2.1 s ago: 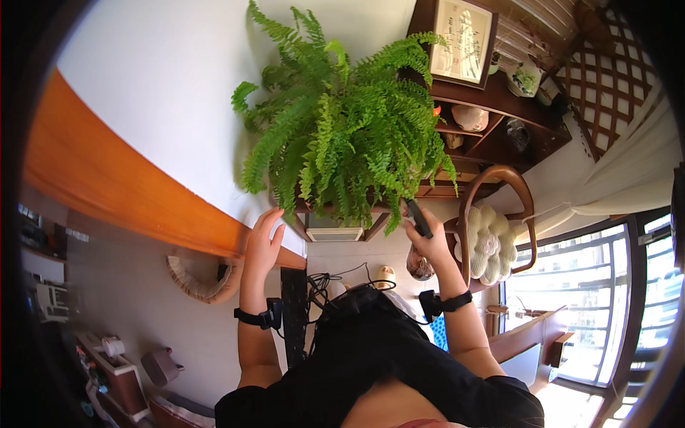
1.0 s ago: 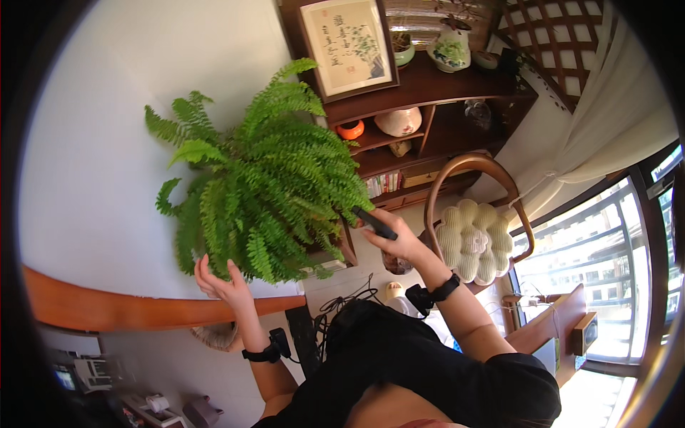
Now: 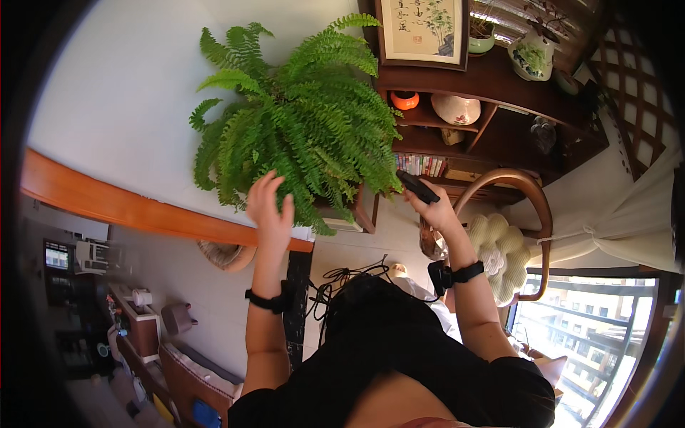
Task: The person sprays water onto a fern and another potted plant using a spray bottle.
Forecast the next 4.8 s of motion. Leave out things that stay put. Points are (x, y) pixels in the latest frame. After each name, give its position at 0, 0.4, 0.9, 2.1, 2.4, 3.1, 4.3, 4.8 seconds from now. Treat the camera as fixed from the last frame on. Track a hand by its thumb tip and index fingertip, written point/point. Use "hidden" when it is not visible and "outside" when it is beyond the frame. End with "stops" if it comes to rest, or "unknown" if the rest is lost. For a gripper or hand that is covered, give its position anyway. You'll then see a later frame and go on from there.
clear spray bottle with black nozzle: (427, 216) (416, 210) (405, 211) (375, 189) (382, 196) (394, 202) (410, 164) (414, 165)
left hand: (286, 196)/(279, 177) (352, 148)/(359, 131) (305, 184)/(301, 182) (303, 199)/(302, 186) (305, 199)/(303, 186) (312, 199)/(309, 185) (322, 160)/(318, 131) (333, 133)/(315, 136)
right hand: (407, 194)/(407, 187) (395, 189)/(396, 180) (376, 190)/(378, 183) (347, 165)/(351, 155) (357, 168)/(361, 162) (367, 181)/(367, 172) (388, 136)/(390, 133) (393, 140)/(395, 139)

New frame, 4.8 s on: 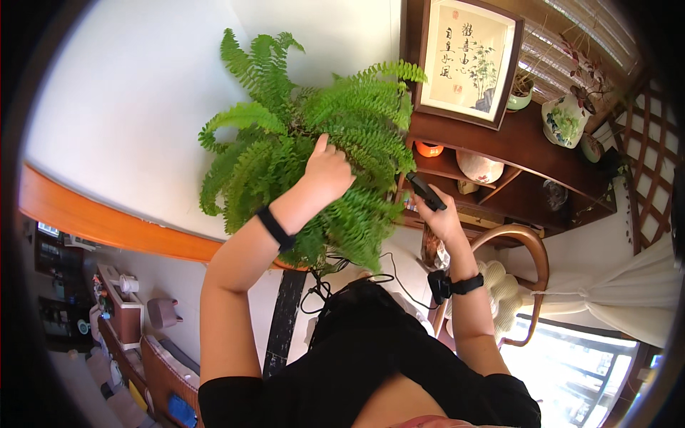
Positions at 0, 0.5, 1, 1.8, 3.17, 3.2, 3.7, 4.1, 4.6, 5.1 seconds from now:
clear spray bottle with black nozzle: (431, 227) (409, 218) (392, 202) (378, 191) (447, 207) (445, 208) (414, 198) (405, 162) (418, 203) (418, 210)
left hand: (352, 179)/(332, 178) (327, 197)/(325, 191) (326, 207)/(327, 195) (333, 207)/(335, 194) (343, 163)/(334, 167) (340, 170)/(333, 173) (325, 193)/(327, 184) (333, 193)/(333, 183) (344, 191)/(345, 178) (346, 194)/(348, 180)
right hand: (414, 198)/(416, 197) (385, 197)/(386, 191) (363, 177)/(368, 173) (342, 171)/(349, 162) (428, 189)/(426, 183) (426, 188)/(425, 182) (388, 179)/(392, 174) (380, 135)/(383, 131) (391, 187)/(390, 183) (395, 191)/(398, 187)

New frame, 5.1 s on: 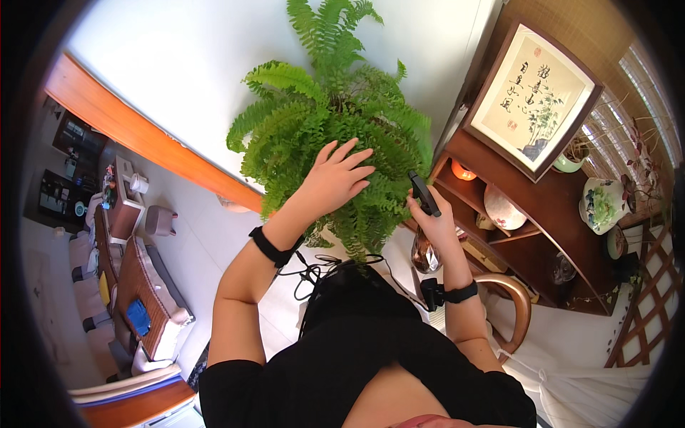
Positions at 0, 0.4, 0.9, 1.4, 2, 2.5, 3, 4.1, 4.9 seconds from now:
clear spray bottle with black nozzle: (425, 227) (425, 226) (430, 226) (448, 181) (365, 175) (345, 123) (331, 63) (357, 138) (329, 229)
left hand: (364, 183)/(371, 170) (329, 180)/(333, 170) (340, 180)/(345, 168) (338, 100)/(333, 64) (306, 133)/(300, 96) (318, 155)/(313, 124) (316, 156)/(310, 127) (307, 163)/(301, 132) (272, 155)/(273, 150)
right hand: (412, 199)/(416, 197) (408, 196)/(413, 195) (415, 197)/(420, 195) (435, 145)/(441, 123) (346, 128)/(360, 125) (317, 98)/(332, 96) (303, 51)/(315, 49) (331, 117)/(346, 115) (336, 197)/(349, 192)

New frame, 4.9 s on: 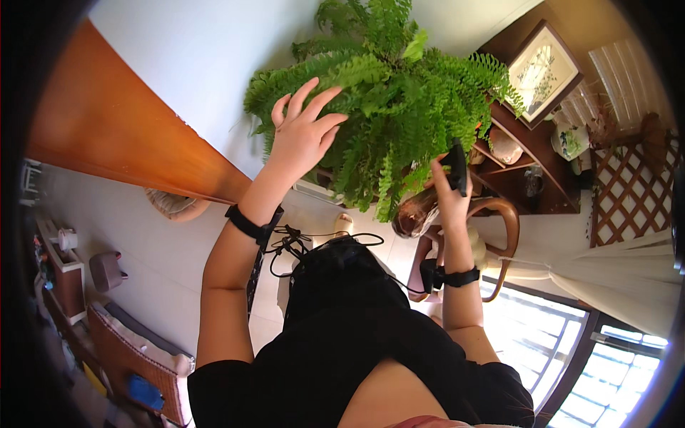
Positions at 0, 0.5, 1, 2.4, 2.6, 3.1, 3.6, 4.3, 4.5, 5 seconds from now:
clear spray bottle with black nozzle: (430, 197) hidden hidden (421, 255) (411, 252) (354, 221) (337, 209) (373, 189) (373, 185) (384, 213)
left hand: (332, 127)/(338, 119) (303, 341)/(343, 300) (273, 390)/(302, 369) (432, 195)/(435, 181) (359, 173)/(340, 148) (328, 129)/(328, 111) (321, 102)/(323, 97) (320, 92)/(325, 88) (316, 81)/(322, 76) (333, 154)/(332, 138)
right hand: (433, 164)/(440, 157) (395, 178)/(401, 173) (381, 181)/(389, 178) (417, 229)/(421, 221) (403, 230)/(411, 218) (346, 194)/(354, 183) (324, 189)/(332, 176) (378, 156)/(387, 153) (379, 151)/(386, 148) (386, 177)/(391, 170)

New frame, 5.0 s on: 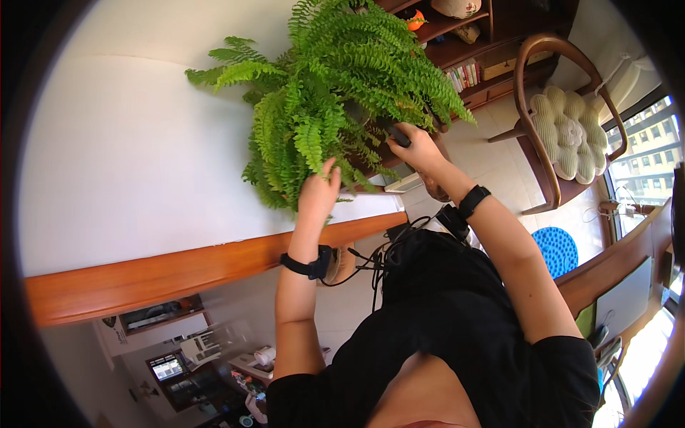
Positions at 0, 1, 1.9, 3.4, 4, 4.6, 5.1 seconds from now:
clear spray bottle with black nozzle: (421, 166) (392, 170) (361, 182) (463, 167) (476, 177) (449, 201) (418, 233)
left hand: (336, 170)/(330, 159) (298, 156)/(294, 154) (291, 159)/(289, 156) (344, 184)/(350, 174) (309, 190)/(280, 183) (329, 193)/(311, 185) (338, 193)/(333, 187)
right hand: (388, 142)/(392, 131) (355, 158)/(358, 143) (343, 185)/(342, 175) (439, 143)/(442, 136) (451, 163)/(448, 150) (421, 196)/(418, 179) (388, 220)/(391, 205)

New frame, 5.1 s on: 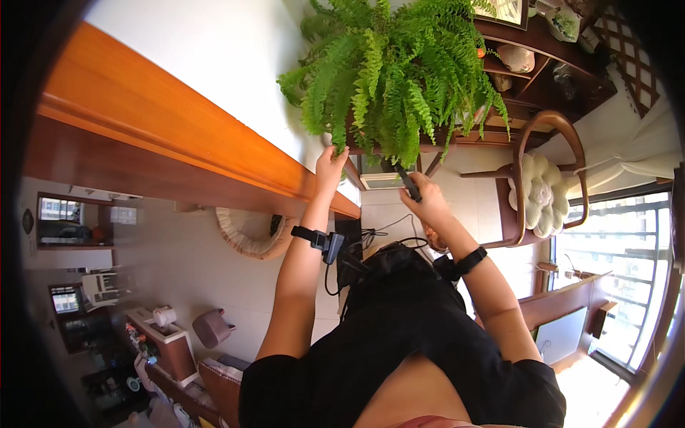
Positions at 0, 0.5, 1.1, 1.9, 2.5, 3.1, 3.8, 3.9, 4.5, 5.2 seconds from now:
clear spray bottle with black nozzle: (424, 214) (380, 197) (434, 143) (513, 71) (436, 64) (487, 130) (483, 161) (483, 161) (452, 172) (472, 170)
left hand: (348, 152)/(342, 145) (349, 163)/(347, 151) (349, 167)/(338, 144) (354, 158)/(342, 136) (346, 167)/(333, 144) (337, 136)/(305, 113) (409, 144)/(402, 118) (412, 146)/(404, 121) (363, 137)/(340, 121) (434, 148)/(427, 116)
right hand: (399, 191)/(406, 180) (351, 171)/(361, 160) (409, 102)/(417, 100) (482, 23)/(486, 32) (377, 43)/(382, 43) (458, 95)/(458, 92) (469, 131)/(471, 128) (468, 131)/(471, 129) (430, 149)/(429, 139) (448, 143)/(451, 132)

